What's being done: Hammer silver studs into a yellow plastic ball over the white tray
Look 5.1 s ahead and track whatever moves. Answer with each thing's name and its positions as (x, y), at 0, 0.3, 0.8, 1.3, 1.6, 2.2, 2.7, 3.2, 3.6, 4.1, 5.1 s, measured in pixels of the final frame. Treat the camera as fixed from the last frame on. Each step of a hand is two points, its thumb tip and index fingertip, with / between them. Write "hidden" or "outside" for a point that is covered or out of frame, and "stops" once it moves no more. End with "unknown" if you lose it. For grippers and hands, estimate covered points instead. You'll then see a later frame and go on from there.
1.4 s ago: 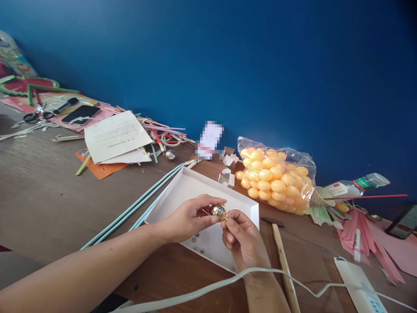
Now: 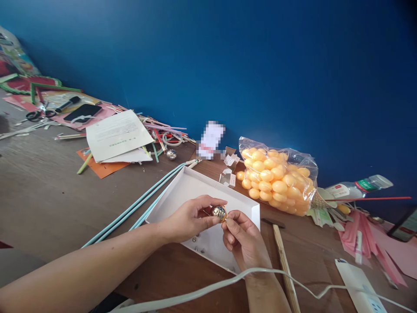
right hand: (228, 218)/(229, 220) (228, 218)/(229, 219) (228, 219)/(229, 221) (228, 220)/(230, 222) (232, 217)/(233, 223) (228, 216)/(231, 220) (237, 214)/(233, 218) (221, 221)/(226, 208) (223, 223)/(223, 215) (221, 222)/(225, 210) (217, 224)/(222, 208)

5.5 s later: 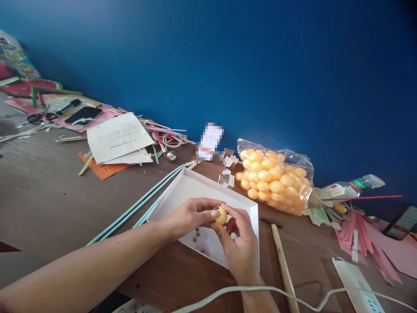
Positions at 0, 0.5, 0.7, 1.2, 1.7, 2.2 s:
yellow plastic ball with silver studs: (220, 215) (222, 214) (221, 215) (222, 214) (220, 214) (218, 205)
right hand: (217, 223)/(223, 208) (218, 221)/(223, 206) (218, 221)/(223, 205) (220, 220)/(225, 204) (217, 222)/(223, 205) (222, 220)/(232, 201)

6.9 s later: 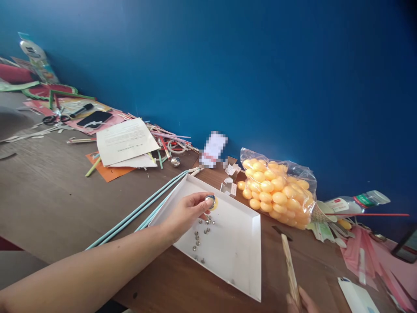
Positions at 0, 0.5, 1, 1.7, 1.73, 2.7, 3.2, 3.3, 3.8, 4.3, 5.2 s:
silver stud: hidden hidden hidden (241, 218) (245, 216) (229, 210) (217, 215) (217, 215) (218, 214) stops
left hand: (214, 199)/(216, 198) (215, 201)/(216, 200) (214, 197)/(215, 198) (212, 196)/(215, 198) (212, 196)/(215, 198) (210, 196)/(216, 200) (213, 200)/(219, 197) (213, 202)/(219, 197) (215, 204)/(218, 199) (218, 206)/(219, 201) (220, 207)/(220, 202)

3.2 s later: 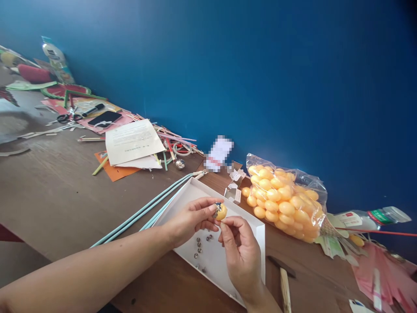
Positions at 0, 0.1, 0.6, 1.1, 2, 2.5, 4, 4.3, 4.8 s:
left hand: (217, 207)/(223, 203) (217, 209)/(223, 203) (218, 211)/(221, 206) (222, 213)/(223, 208) (224, 215)/(224, 209) (224, 216)/(224, 209) (223, 219)/(222, 210) stops

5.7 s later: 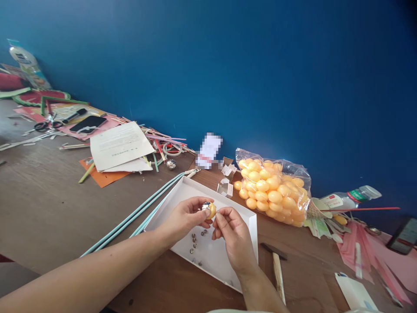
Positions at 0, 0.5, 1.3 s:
left hand: (214, 209)/(214, 203) (209, 203)/(214, 201) (211, 204)/(214, 201)

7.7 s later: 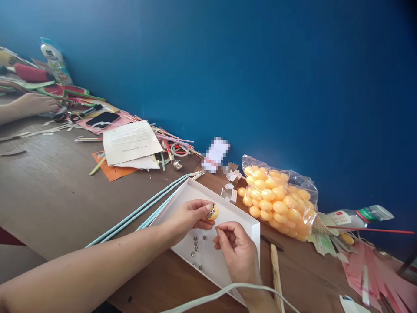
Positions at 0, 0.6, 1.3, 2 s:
yellow plastic ball with silver studs: (212, 211) (214, 216) (215, 217) (216, 219)
left hand: (214, 205)/(215, 207) (217, 208)/(218, 213) (218, 210)/(219, 214) (220, 214)/(220, 215)

